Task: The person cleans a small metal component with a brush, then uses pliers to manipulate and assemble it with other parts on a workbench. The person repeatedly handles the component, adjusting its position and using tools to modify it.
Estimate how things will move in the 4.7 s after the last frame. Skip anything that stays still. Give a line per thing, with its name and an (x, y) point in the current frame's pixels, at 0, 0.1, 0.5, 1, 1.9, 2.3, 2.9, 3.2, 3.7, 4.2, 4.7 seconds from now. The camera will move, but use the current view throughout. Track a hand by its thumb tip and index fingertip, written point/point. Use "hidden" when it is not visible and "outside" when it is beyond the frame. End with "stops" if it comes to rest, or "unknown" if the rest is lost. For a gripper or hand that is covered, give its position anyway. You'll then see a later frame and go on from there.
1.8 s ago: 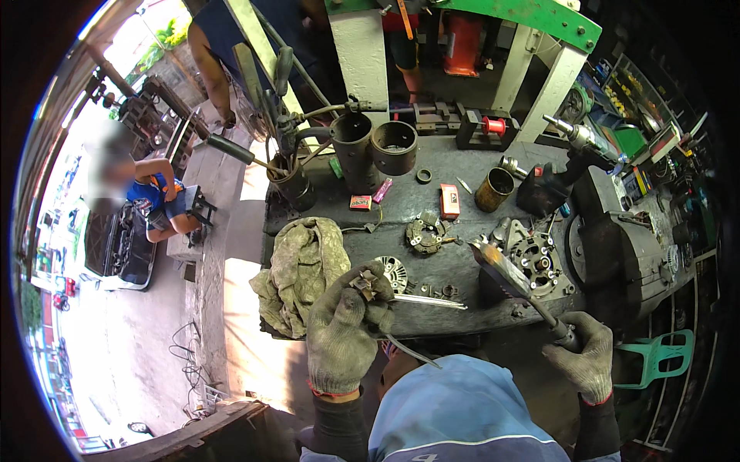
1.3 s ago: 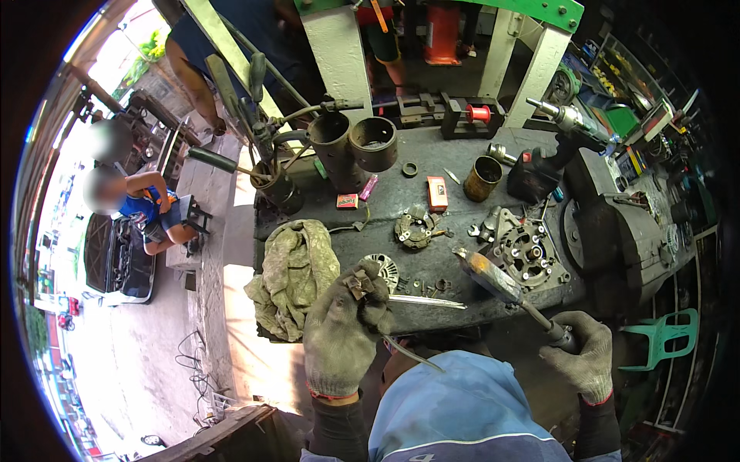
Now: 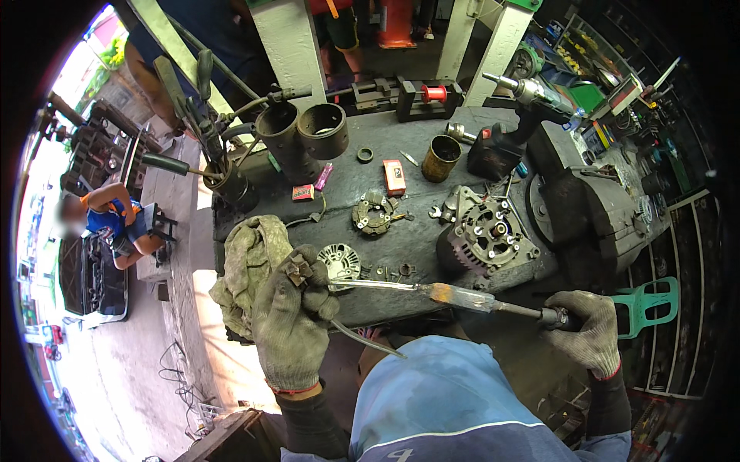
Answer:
large soldering iron: (491, 305) (490, 304) (490, 305) (495, 298) (480, 279) (476, 282) (473, 286) (473, 285) (471, 283) (472, 281) (476, 278)
small alternator brush holder: (299, 270) (299, 269) (302, 267) (299, 266) (366, 268) (365, 269) (358, 272) (361, 270) (363, 268) (360, 267) (355, 267)
bent silver solder stick: (361, 284) (359, 283) (360, 280) (358, 278) (378, 327) (377, 327) (373, 323) (375, 321) (378, 320) stops
left hand: (274, 283)/(303, 249) (273, 281)/(304, 248) (276, 275)/(305, 246) (276, 277)/(306, 245) (351, 272)/(357, 252) (348, 276)/(355, 250) (351, 281)/(347, 249) (354, 279)/(350, 250) (352, 275)/(351, 250) (352, 273)/(351, 248) (341, 273)/(350, 245)
right hand: (545, 332)/(549, 304) (545, 333)/(549, 304) (543, 337)/(549, 306) (544, 337)/(550, 307) (572, 311)/(579, 260) (571, 317)/(579, 262) (572, 316)/(580, 269) (575, 318)/(582, 269) (582, 317)/(589, 263) (578, 324)/(594, 266) (584, 324)/(599, 262)

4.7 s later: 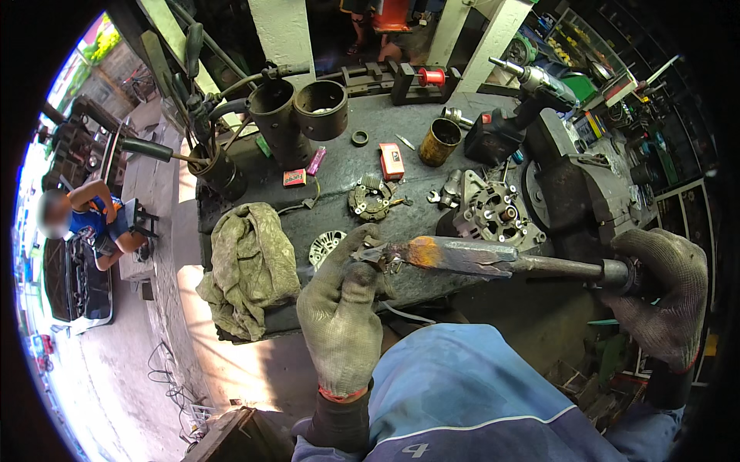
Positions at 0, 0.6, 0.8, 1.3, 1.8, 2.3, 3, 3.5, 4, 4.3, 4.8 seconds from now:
large soldering iron: (509, 262) (503, 264) (517, 250) (512, 153) (367, 119) (318, 106) (318, 120) stops
small alternator brush holder: (370, 254) (364, 251) (359, 254) (352, 268) (320, 300) (280, 316) (406, 258) (504, 232) (534, 237) (542, 239) (564, 232)
bent silver solder stick: (401, 314) (409, 323) (423, 271) (421, 284) (391, 313) (354, 321) (478, 282) (544, 274) (603, 264) (539, 230) hidden
left hand: (358, 262)/(361, 231) (340, 262)/(364, 234) (328, 267)/(362, 234) (318, 277)/(361, 249) (298, 312)/(333, 276) (260, 330)/(287, 292) (386, 266)/(419, 232) (492, 238)/(506, 220) (536, 235)/(533, 229) (560, 238)/(526, 230) (565, 248)/(565, 214)
right hand: (605, 306)/(620, 246) (602, 301)/(615, 247) (605, 298)/(614, 239) (568, 255)/(561, 220) (377, 184)/(382, 181) (301, 166)/(320, 159) (451, 306)/(445, 262) (524, 291)/(532, 262) (597, 274)/(605, 260) (540, 213)/(541, 205) (512, 193)/(508, 180)

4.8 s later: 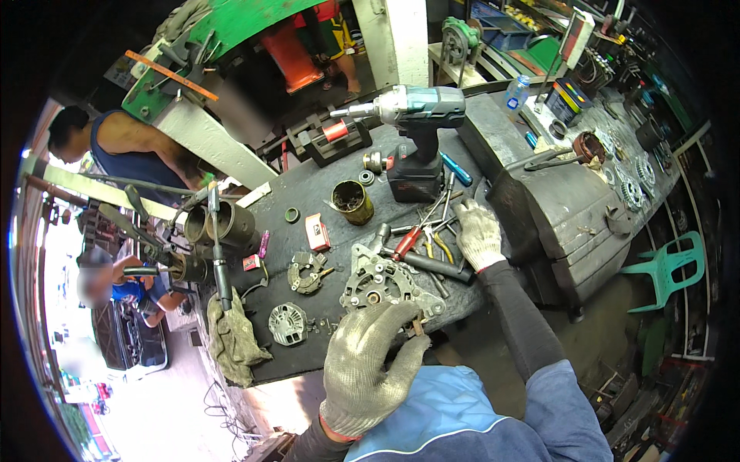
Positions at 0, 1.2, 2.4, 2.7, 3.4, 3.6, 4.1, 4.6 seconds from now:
small alternator brush holder: (414, 327) (445, 375) (555, 293) (553, 298) (551, 304) (553, 304) (566, 307) (565, 301)
steel pliers: (543, 159) (543, 159) (699, 175) (610, 293) (587, 297) stops
left hand: (425, 341)/(411, 306) (433, 364)/(448, 343) (546, 290)/(537, 254) (559, 299)/(536, 261) (558, 309)/(556, 293) (554, 313)/(554, 302) (562, 315)/(565, 289) (564, 302)/(559, 282)
right hand: (464, 223)/(457, 209) (636, 285)/(639, 264) (698, 193)/(678, 176) (616, 323)/(621, 299) (611, 309)/(611, 294) (612, 307)/(613, 296) (611, 316)/(618, 303) (598, 318)/(608, 300)

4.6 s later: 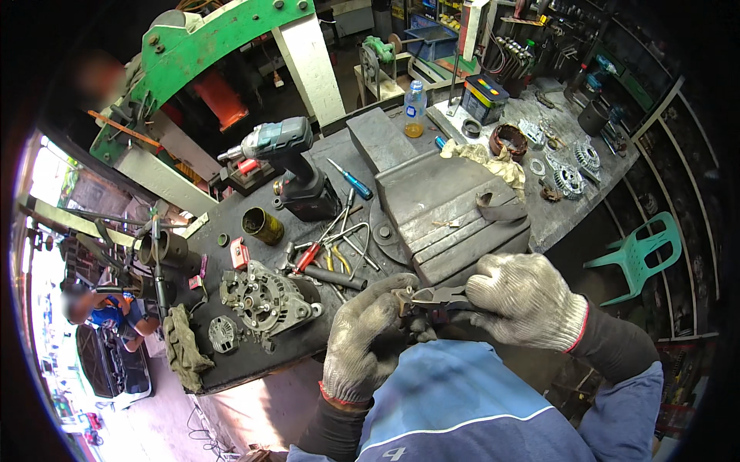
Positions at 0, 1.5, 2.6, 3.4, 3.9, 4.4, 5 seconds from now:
small alternator brush holder: (404, 300) (400, 281) (410, 279) (455, 276) (476, 293) (482, 306) (490, 324)
steel pliers: (445, 297) (405, 166) stops
small carbon brush with copper lead: (445, 223) (445, 223) hidden (481, 269) (491, 284) (496, 300) (506, 317)
left hand: (383, 300)/(408, 281) (396, 284)/(389, 260) (419, 293)/(403, 259) (460, 284)/(454, 257) (483, 305)/(469, 281) (485, 325)/(478, 290) (490, 316)/(489, 313)
right hand: (465, 319)/(477, 298) (438, 153)/(427, 146) (472, 240)/(473, 229) (487, 277)/(474, 265) (492, 288)/(483, 274) (499, 309)/(497, 292) (504, 324)/(505, 309)

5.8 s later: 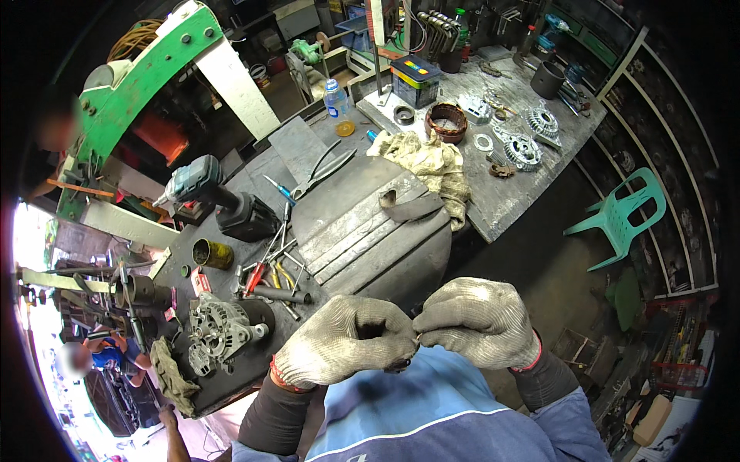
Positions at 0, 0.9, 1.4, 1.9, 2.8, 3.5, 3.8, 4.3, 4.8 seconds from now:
small alternator brush holder: (405, 352) (417, 339) (415, 340) (372, 276) (321, 204) (327, 194) (359, 231) (352, 222) (355, 217)
curled sandpaper strip: (409, 208) (409, 208) (409, 208) (409, 208) (400, 199) (425, 262) (437, 259) (425, 255) (408, 264)
small carbon brush with copper lead: (417, 338) (440, 324) (429, 325) (447, 321) hidden hidden hidden hidden hidden
left hand: (409, 352)/(410, 344) (417, 334)/(424, 326) (419, 334)/(422, 327) (372, 288)/(366, 256) (330, 215)/(319, 189) (332, 209)/(322, 180) (356, 247)/(353, 211) (360, 240)/(345, 202) (355, 235)/(348, 201)
right hand: (429, 344)/(422, 323) (454, 322)/(454, 308) (439, 337)/(430, 317) (447, 327)/(448, 310) (422, 233)/(413, 219) (455, 297)/(448, 283) (462, 292)/(453, 275) (450, 286)/(438, 270) (438, 294)/(425, 278)

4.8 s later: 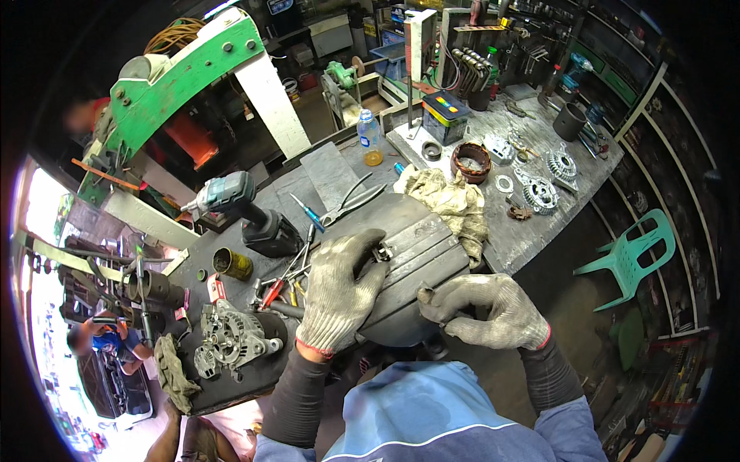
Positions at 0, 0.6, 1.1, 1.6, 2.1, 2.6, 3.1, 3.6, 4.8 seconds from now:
curled sandpaper strip: (428, 300) (436, 302) (418, 306) (407, 315) (407, 291) (402, 295) stops
left hand: (381, 269)/(377, 236) (389, 244)/(401, 218) (419, 334)/(424, 291) (390, 326)/(396, 297) (381, 308)/(387, 295) (381, 304)/(382, 295) (383, 303)/(381, 295) (380, 303)/(379, 295) (376, 317)/(385, 301)
right hand: (452, 330)/(442, 314) (458, 335)/(448, 319) (440, 339)/(426, 326) (438, 324)/(427, 313) (437, 288)/(434, 275) (434, 295)/(431, 284) (437, 294)/(431, 280) (430, 293)/(430, 282) (433, 290)/(433, 277)

